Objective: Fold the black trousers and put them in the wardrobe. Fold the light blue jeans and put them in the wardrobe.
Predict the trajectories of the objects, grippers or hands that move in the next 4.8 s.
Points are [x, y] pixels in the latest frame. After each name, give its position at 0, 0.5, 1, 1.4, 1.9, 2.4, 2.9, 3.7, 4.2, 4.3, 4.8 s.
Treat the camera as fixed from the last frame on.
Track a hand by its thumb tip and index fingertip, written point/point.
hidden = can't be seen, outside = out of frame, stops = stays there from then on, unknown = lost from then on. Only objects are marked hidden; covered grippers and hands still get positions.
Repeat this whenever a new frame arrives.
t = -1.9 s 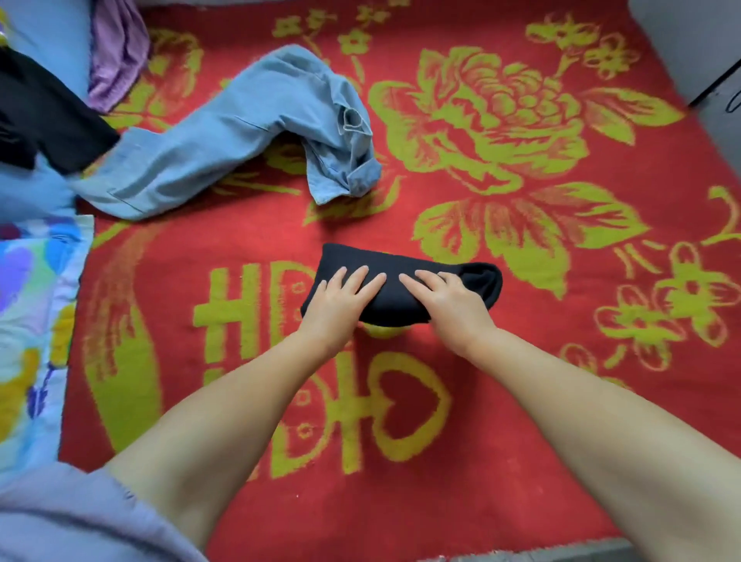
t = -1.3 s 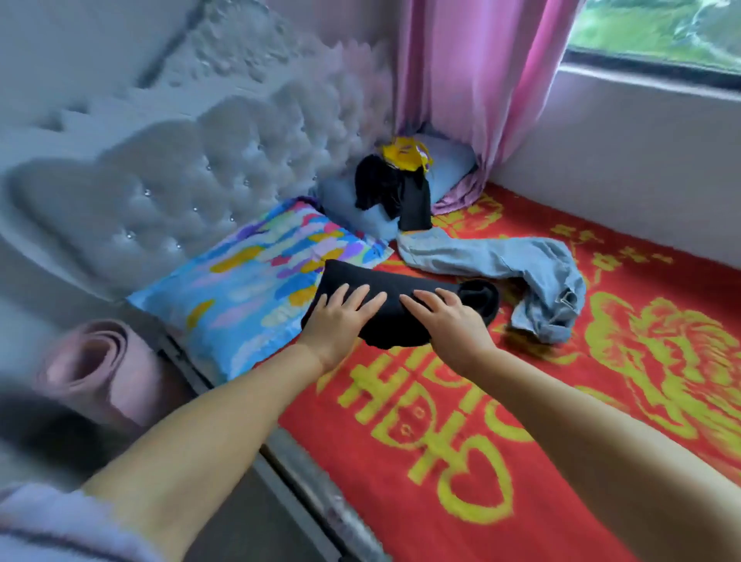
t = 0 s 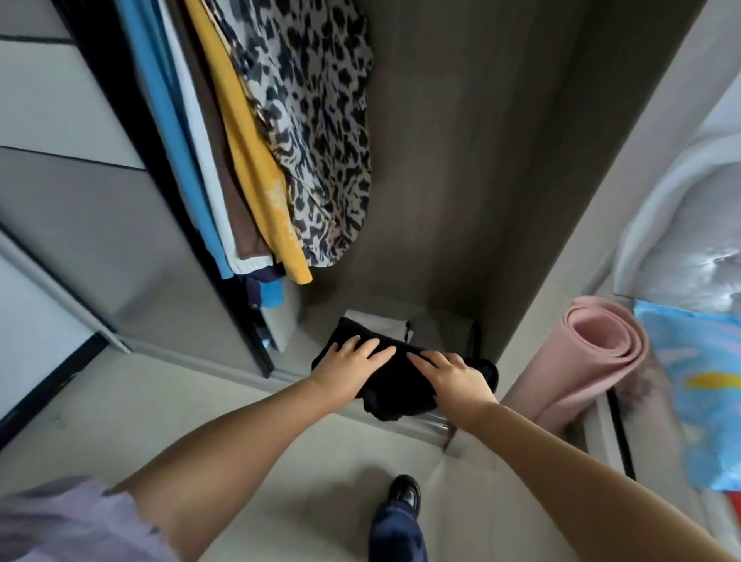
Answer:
black folded trousers: [399, 374] [420, 290] [444, 331] [443, 342] [437, 347] [437, 347] [437, 347] hidden hidden hidden hidden
left hand: [360, 374]/[390, 337] [394, 295]/[411, 267] [420, 345]/[437, 327] [418, 365]/[434, 342] [417, 257]/[412, 264] [448, 268]/[435, 275] outside/[704, 531] outside outside outside outside
right hand: [430, 383]/[409, 345] [442, 287]/[424, 268] [454, 347]/[444, 331] [438, 367]/[441, 346] [442, 265]/[449, 274] [461, 281]/[470, 297] outside outside unknown

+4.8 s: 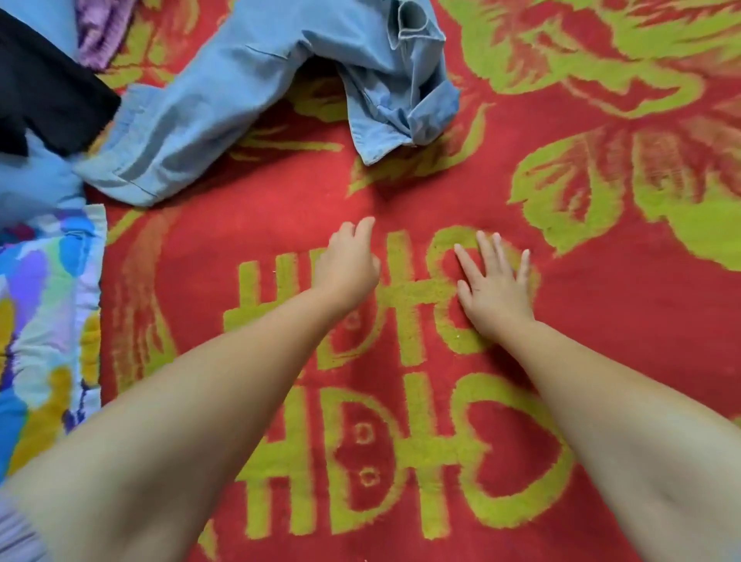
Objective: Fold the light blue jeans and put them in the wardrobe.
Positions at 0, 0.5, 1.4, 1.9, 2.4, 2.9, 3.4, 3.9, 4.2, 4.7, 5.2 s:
light blue denim garment: [272, 52] [297, 57] [124, 172] hidden hidden hidden hidden hidden hidden hidden hidden
left hand: [367, 253]/[367, 219] [365, 173]/[374, 174] outside unknown
right hand: [460, 279]/[459, 247] [462, 284]/[464, 252] [63, 507]/outside unknown

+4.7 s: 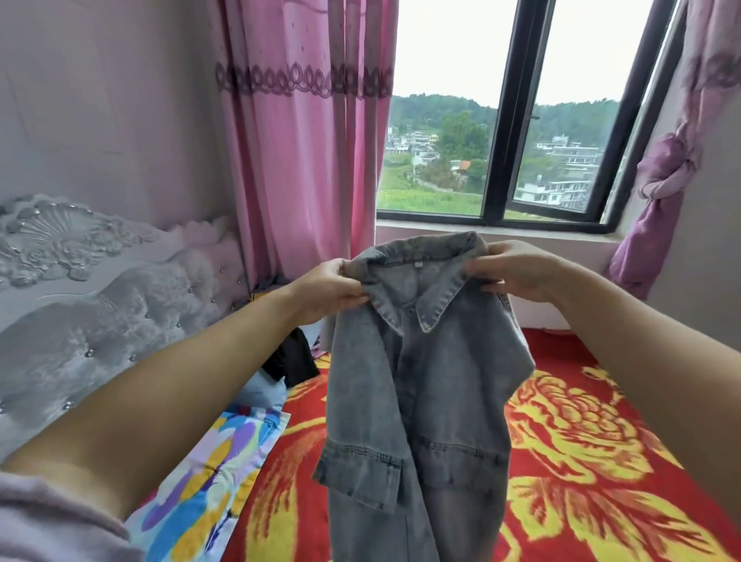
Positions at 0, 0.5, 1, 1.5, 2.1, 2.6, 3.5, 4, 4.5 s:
light blue denim garment: [423, 394] [407, 392] [410, 385] [435, 380] [439, 403] [445, 366] [429, 538] [429, 546] [426, 536]
left hand: [368, 291]/[369, 278] [353, 264]/[341, 268] [406, 243]/[405, 246] [417, 279]/[428, 184] [427, 310]/[434, 293] [427, 242]/[430, 236] outside outside outside
right hand: [462, 268]/[458, 266] [474, 261]/[482, 265] [401, 231]/[402, 238] [440, 288]/[412, 261] [485, 378]/[492, 385] [497, 297]/[490, 293] outside outside outside/[453, 554]

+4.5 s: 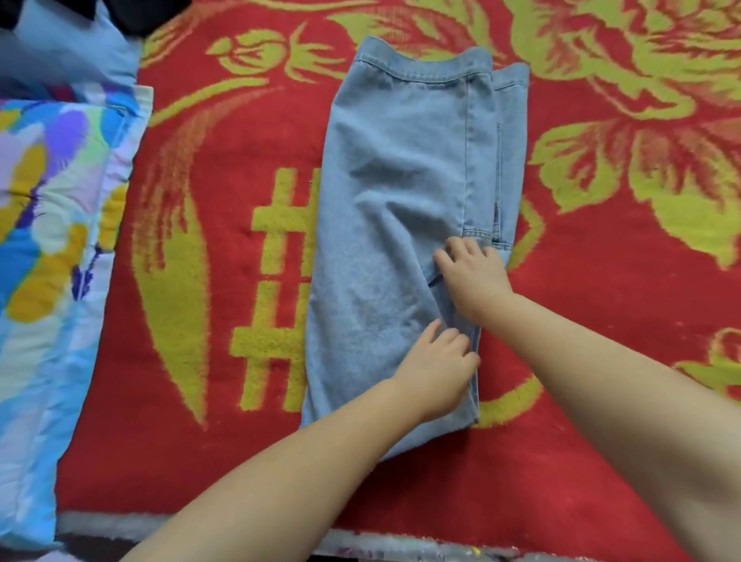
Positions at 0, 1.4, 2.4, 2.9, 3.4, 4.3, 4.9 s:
light blue denim garment: [399, 238] [414, 219] [420, 253] [421, 242] [430, 201] [432, 223] [423, 244]
left hand: [455, 366]/[467, 353] [512, 215]/[501, 219] [317, 356]/[375, 335] [327, 374]/[384, 375] [352, 258]/[350, 265] [343, 322]/[351, 329] [362, 251]/[365, 260]
right hand: [456, 281]/[442, 252] [497, 78]/[493, 83] [501, 396]/[441, 363] [447, 387]/[424, 376] [479, 263]/[486, 252] [480, 335]/[448, 348] [487, 239]/[504, 227]

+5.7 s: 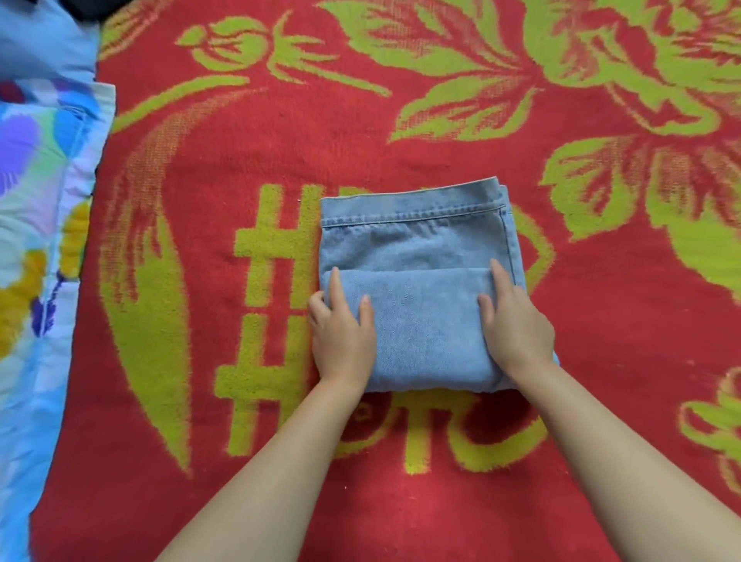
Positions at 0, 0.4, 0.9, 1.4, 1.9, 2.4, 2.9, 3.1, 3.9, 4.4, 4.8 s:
light blue denim garment: [423, 292] [427, 296] [429, 295] [417, 250] [413, 241] [283, 13] hidden hidden hidden hidden hidden
left hand: [362, 294]/[328, 266] [405, 338]/[378, 283] [374, 382]/[403, 329] [393, 259]/[378, 186] [375, 294]/[391, 236] [230, 159]/[283, 44] unknown
right hand: [482, 291]/[497, 257] [443, 335]/[458, 282] [480, 369]/[441, 347] [423, 270]/[414, 215] [444, 265]/[418, 229] [454, 141]/[360, 49] unknown

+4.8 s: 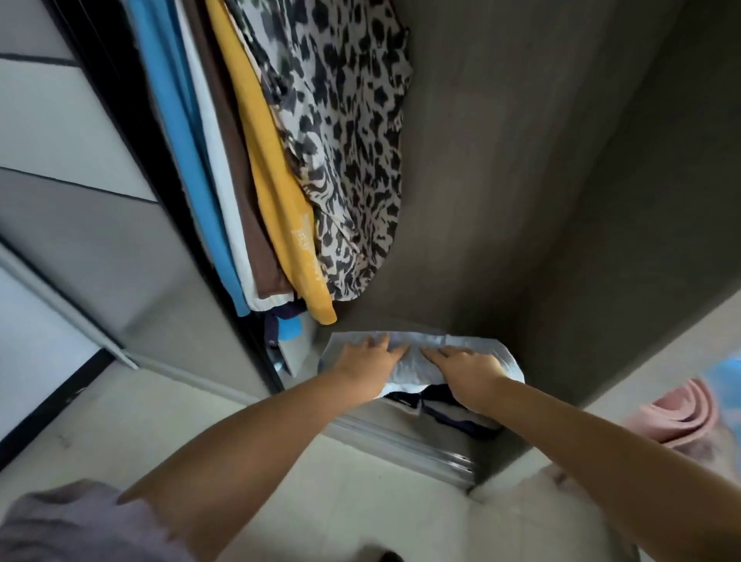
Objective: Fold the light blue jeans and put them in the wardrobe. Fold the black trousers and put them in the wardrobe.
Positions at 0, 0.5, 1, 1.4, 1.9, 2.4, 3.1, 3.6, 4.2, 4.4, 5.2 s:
light blue denim garment: [417, 362] [416, 291] [400, 330] [397, 356] [401, 362] [401, 362] [401, 362] [401, 362] hidden hidden hidden
left hand: [378, 370]/[403, 338] [394, 324]/[415, 299] [385, 342]/[396, 341] [376, 374]/[396, 354] [385, 373]/[393, 351] [418, 292]/[419, 289] [435, 236]/[430, 243] [581, 385]/[578, 395] outside outside outside
right hand: [446, 382]/[424, 346] [443, 326]/[430, 302] [409, 355]/[411, 332] [403, 383]/[404, 357] [401, 374]/[407, 354] [431, 301]/[437, 299] [490, 271]/[498, 274] [664, 489]/[668, 476] unknown

